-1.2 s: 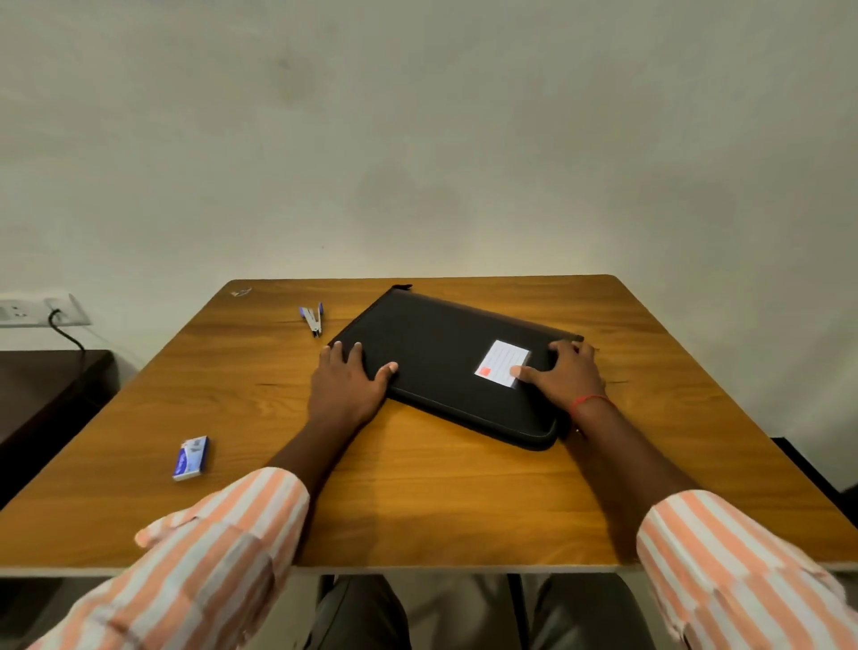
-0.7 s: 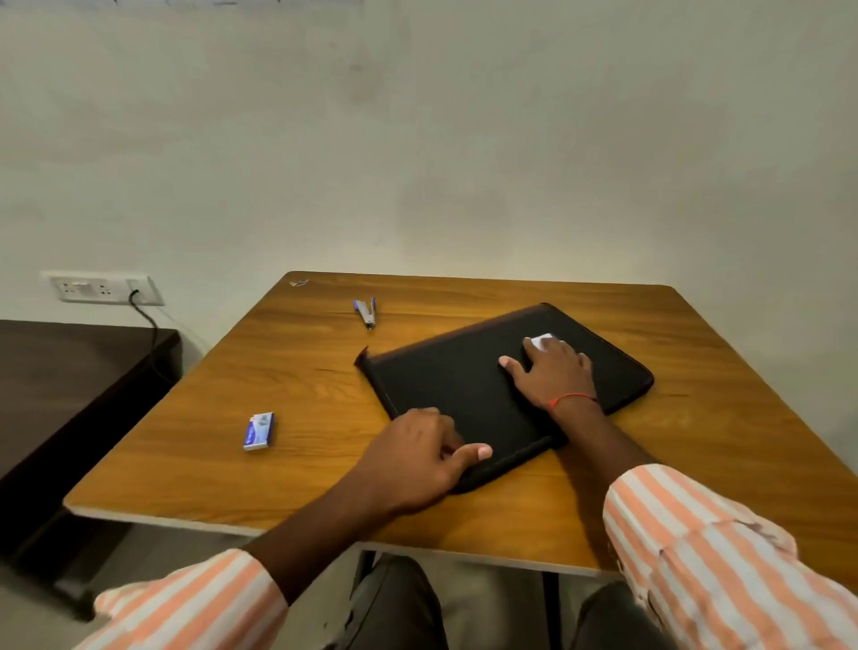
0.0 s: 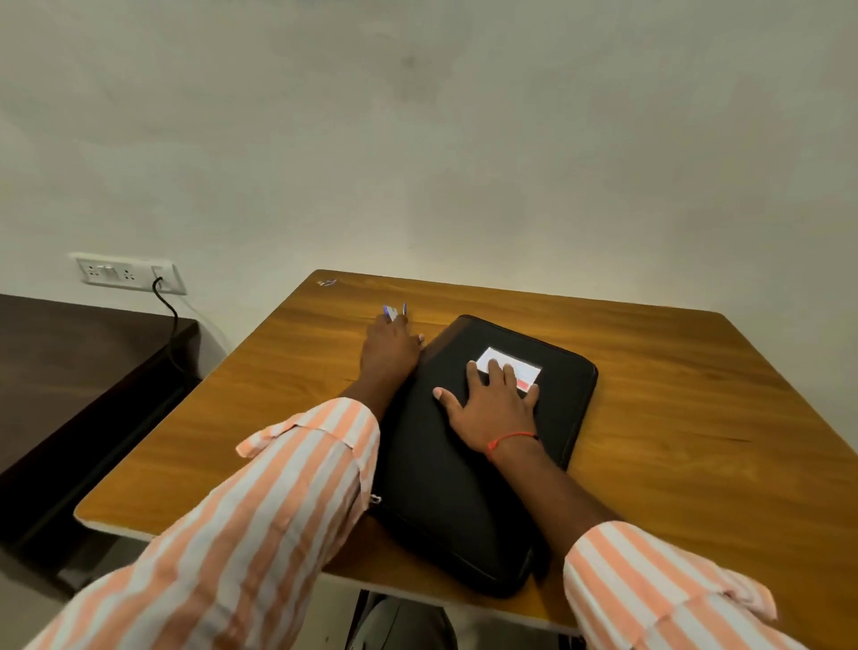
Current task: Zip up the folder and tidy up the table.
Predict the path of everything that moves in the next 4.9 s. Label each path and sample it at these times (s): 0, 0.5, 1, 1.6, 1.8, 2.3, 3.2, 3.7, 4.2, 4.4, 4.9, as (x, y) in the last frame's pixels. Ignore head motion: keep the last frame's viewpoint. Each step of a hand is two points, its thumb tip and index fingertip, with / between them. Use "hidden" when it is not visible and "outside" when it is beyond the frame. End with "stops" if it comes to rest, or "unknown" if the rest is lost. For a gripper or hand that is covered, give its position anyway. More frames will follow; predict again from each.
black zippered folder: (480, 442) (454, 395) (449, 380) (449, 380) (449, 380) (450, 380) (338, 354) (332, 349) stops
small blue and silver stapler: (395, 315) (374, 293) (367, 278) stops
blue and white staple box: (284, 459) (284, 459) (284, 459) (284, 459) (284, 459) (284, 459) (284, 459) (284, 459) (284, 459) (269, 448) (260, 443)
left hand: (420, 333)/(401, 324) (354, 300)/(358, 290) (354, 277)/(353, 273) (360, 277)/(356, 279) (393, 301)/(390, 307) (410, 355)/(386, 332) (263, 352)/(259, 326) (257, 349)/(259, 332) (256, 348)/(259, 333) (257, 349)/(261, 336) (278, 351)/(268, 341)
right hand: (441, 384)/(474, 360) (426, 359)/(442, 332) (421, 351)/(434, 324) (422, 350)/(434, 324) (422, 350)/(434, 327) (467, 368)/(504, 352) (353, 356)/(383, 332) (347, 350)/(375, 328) (268, 470)/(269, 437) (261, 453)/(267, 434) (244, 450)/(261, 419)

